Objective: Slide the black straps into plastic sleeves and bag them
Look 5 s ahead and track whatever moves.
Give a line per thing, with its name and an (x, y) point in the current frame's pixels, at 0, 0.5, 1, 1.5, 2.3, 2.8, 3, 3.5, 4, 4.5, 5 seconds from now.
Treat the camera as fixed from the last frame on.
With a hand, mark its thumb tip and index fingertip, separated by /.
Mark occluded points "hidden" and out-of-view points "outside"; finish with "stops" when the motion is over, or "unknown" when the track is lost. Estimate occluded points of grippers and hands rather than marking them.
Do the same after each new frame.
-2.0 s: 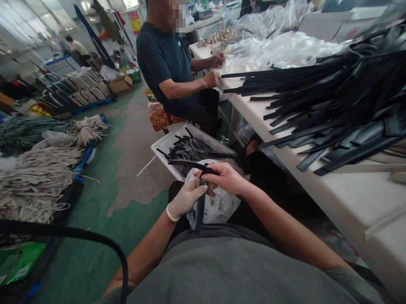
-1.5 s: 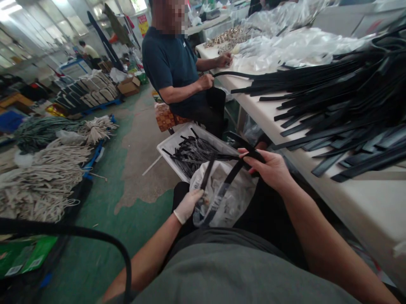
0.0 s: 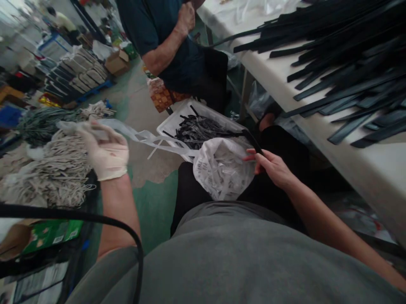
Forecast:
black strap: (254, 142) (209, 172) (206, 172) (221, 163) (219, 174) (205, 170) (203, 170) (206, 179) (204, 178) (193, 175) (189, 176)
clear plastic sleeve: (124, 129) (185, 185) (184, 186) (197, 173) (195, 169) (185, 174) (184, 175) (180, 174) (178, 177) (171, 180) (169, 172)
left hand: (92, 131)/(99, 126) (199, 179)/(200, 182) (210, 183)/(213, 185) (196, 177)/(199, 180) (188, 167)/(190, 168) (197, 171)/(202, 171) (197, 172)/(198, 175) (188, 168)/(190, 172) (186, 172)/(190, 174) (179, 175)/(182, 177) (178, 172)/(183, 172)
right hand: (253, 156)/(247, 153) (206, 175)/(208, 183) (202, 182)/(206, 183) (216, 168)/(218, 172) (217, 180)/(218, 189) (202, 175)/(206, 181) (203, 174)/(208, 181) (209, 182)/(216, 187) (204, 178)/(211, 184) (196, 176)/(191, 169) (193, 174)/(189, 163)

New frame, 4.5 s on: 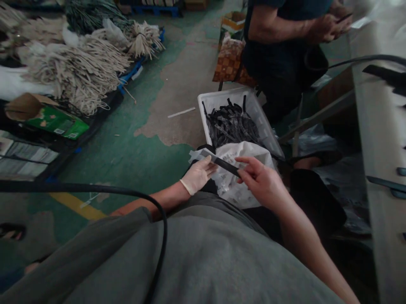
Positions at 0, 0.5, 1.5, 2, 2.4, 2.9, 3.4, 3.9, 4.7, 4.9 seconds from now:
black strap: (227, 166) (225, 165) (248, 172) (240, 168) (260, 203) (234, 211) (244, 213) (263, 176) (280, 98) hidden
clear plastic sleeve: (202, 155) (206, 147) (199, 152) (214, 157) (243, 194) (234, 211) (244, 213) (261, 192) (281, 101) hidden
left hand: (213, 157)/(213, 160) (217, 154)/(220, 157) (211, 151)/(214, 152) (230, 163)/(235, 165) (199, 148)/(208, 152) (250, 178)/(249, 186) (260, 189)/(254, 198) (262, 186)/(261, 189) (217, 137)/(232, 148) (216, 129)/(235, 138)
right hand: (233, 170)/(229, 160) (235, 167)/(233, 153) (268, 205)/(264, 188) (242, 172)/(235, 170) (324, 206)/(316, 204) (299, 154)/(281, 156) (303, 148)/(290, 145) (274, 163)/(260, 163) (275, 120)/(279, 105) (238, 165)/(231, 166)

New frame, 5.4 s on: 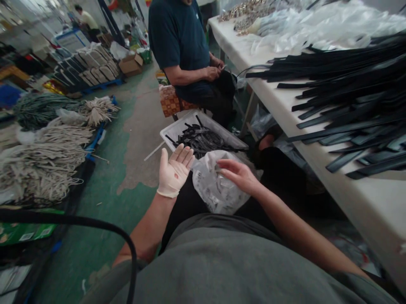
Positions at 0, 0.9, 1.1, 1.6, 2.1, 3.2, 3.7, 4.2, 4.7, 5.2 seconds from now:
clear plastic sleeve: hidden (209, 166) (212, 162) (178, 157) (130, 162) (191, 156) stops
black strap in clear sleeve: hidden hidden hidden hidden hidden (229, 147) (191, 97) hidden hidden hidden
black strap in clear sleeve: hidden hidden hidden hidden hidden (233, 146) (233, 146) (222, 139) (213, 134) (212, 114)
left hand: (163, 149)/(181, 145) (202, 168)/(207, 177) (217, 175)/(218, 180) (155, 147)/(159, 147) (152, 157)/(158, 156) (200, 154)/(203, 155) (201, 153)/(204, 155) stops
right hand: (219, 171)/(214, 164) (214, 165)/(214, 170) (211, 169)/(214, 174) (222, 171)/(220, 174) (245, 175)/(244, 178) (221, 144)/(223, 144) (198, 100)/(197, 98) unknown

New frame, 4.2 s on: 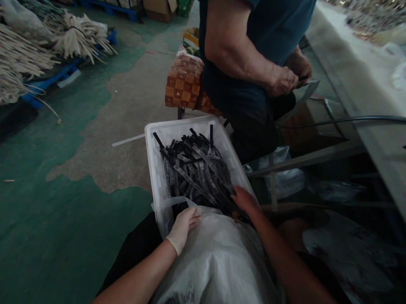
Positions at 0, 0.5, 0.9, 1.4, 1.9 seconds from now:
black strap in clear sleeve: (232, 184) (221, 164) (238, 141) (214, 153) (212, 154)
left hand: (194, 206)/(198, 209) (192, 206)/(198, 210) (194, 205)/(200, 210) (193, 203)/(200, 209) (184, 201)/(192, 208)

